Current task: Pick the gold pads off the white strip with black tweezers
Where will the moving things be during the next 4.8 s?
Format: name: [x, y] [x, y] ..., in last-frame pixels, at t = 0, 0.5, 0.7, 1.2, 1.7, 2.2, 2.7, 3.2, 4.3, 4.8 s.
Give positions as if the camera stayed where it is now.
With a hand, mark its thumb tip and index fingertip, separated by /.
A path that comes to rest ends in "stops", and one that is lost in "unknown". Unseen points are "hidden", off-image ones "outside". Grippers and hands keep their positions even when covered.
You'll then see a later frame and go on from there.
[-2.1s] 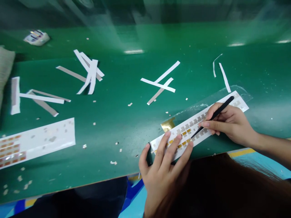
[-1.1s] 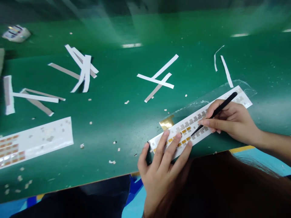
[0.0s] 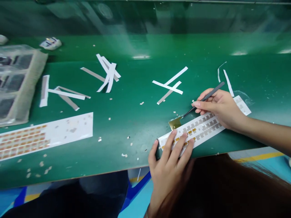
black tweezers: [203, 100] [203, 100] [202, 100] [223, 98] [225, 118] [221, 117] [226, 119] stops
white strip with gray and gold pads: [204, 125] [204, 126] [204, 125] [201, 127] [202, 127] [194, 126] [199, 127] [204, 127] stops
right hand: [192, 104]/[200, 101] [192, 103]/[198, 101] [191, 104]/[197, 102] [209, 104]/[218, 101] [212, 128]/[220, 123] [220, 127]/[216, 117] [219, 128]/[220, 120] [212, 126]/[220, 122] stops

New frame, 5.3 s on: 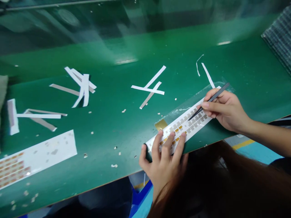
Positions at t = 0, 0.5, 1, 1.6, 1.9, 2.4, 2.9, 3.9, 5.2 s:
black tweezers: [209, 102] [181, 97] [180, 98] [208, 104] [209, 106] [207, 106] [207, 106] [206, 105] [180, 98]
right hand: [200, 103]/[208, 100] [168, 105]/[177, 99] [167, 104]/[175, 99] [199, 110]/[206, 106] [199, 115]/[205, 111] [197, 114]/[203, 111] [196, 115]/[204, 110] [196, 112]/[202, 109] [168, 106]/[177, 99]

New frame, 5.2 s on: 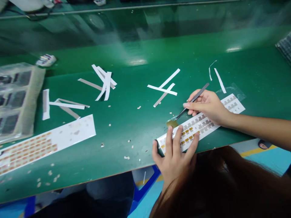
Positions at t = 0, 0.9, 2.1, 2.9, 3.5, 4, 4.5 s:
black tweezers: [193, 101] [193, 101] [192, 102] [220, 106] [224, 104] [216, 107] [217, 107]
white strip with gray and gold pads: [201, 124] [201, 123] [201, 124] [196, 126] [193, 126] stops
left hand: [194, 145]/[198, 133] [193, 145]/[197, 134] [194, 145]/[198, 134] [197, 149]/[199, 135] [192, 143]/[203, 132] [191, 142]/[204, 130] [191, 141]/[204, 130]
right hand: [182, 107]/[189, 101] [183, 108]/[189, 103] [182, 107]/[187, 104] [212, 110]/[218, 107] [214, 111]/[220, 107] [208, 113]/[213, 110] [208, 112]/[214, 109]

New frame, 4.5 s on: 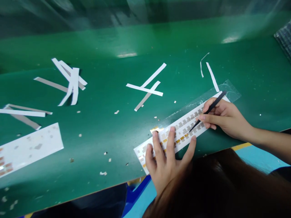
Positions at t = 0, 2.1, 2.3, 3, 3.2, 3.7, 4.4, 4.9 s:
black tweezers: [208, 111] [188, 97] [182, 105] [176, 110] [175, 112] [174, 112] [175, 110] [219, 119]
white strip with gray and gold pads: [183, 131] hidden [180, 136] [187, 133] [188, 134] [188, 134] [187, 134] [183, 134]
right hand: [198, 117]/[205, 113] [173, 113]/[170, 102] [168, 114]/[175, 105] [163, 116]/[173, 108] [162, 117]/[171, 110] [160, 119]/[170, 111] [160, 117]/[169, 110] [206, 125]/[213, 120]

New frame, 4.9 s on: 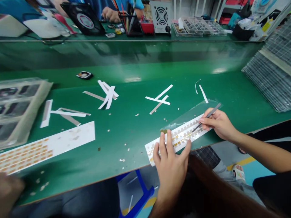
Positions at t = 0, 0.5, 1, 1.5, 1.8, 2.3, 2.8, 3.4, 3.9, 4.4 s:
black tweezers: [207, 117] [207, 118] [207, 120] [207, 119] [207, 119] [207, 119] [187, 111] [179, 112] [179, 113] [182, 110]
right hand: [199, 121]/[204, 120] [199, 122]/[204, 122] [198, 123]/[203, 123] [198, 124]/[204, 124] [198, 124]/[203, 123] [197, 126]/[203, 123] [178, 117]/[186, 113] [169, 117]/[177, 113] [168, 118]/[176, 114] [173, 112]/[180, 110]

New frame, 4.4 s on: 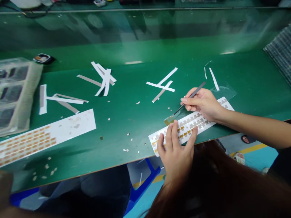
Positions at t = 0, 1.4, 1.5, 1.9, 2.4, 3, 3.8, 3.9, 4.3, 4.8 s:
black tweezers: [190, 98] [221, 107] [221, 106] [219, 106] [220, 106] [219, 106] [220, 106] [220, 106] [220, 106] [226, 100]
white strip with gray and gold pads: [192, 124] [188, 127] stops
left hand: [190, 139]/[196, 128] [200, 142]/[202, 129] stops
right hand: [179, 100]/[188, 98] [211, 112]/[217, 110] [210, 112]/[216, 110] [209, 112]/[215, 110] [209, 112]/[215, 110] [208, 112]/[214, 111] [210, 111]/[215, 111] [210, 112]/[215, 110] [210, 112]/[215, 111] [214, 104]/[221, 103]

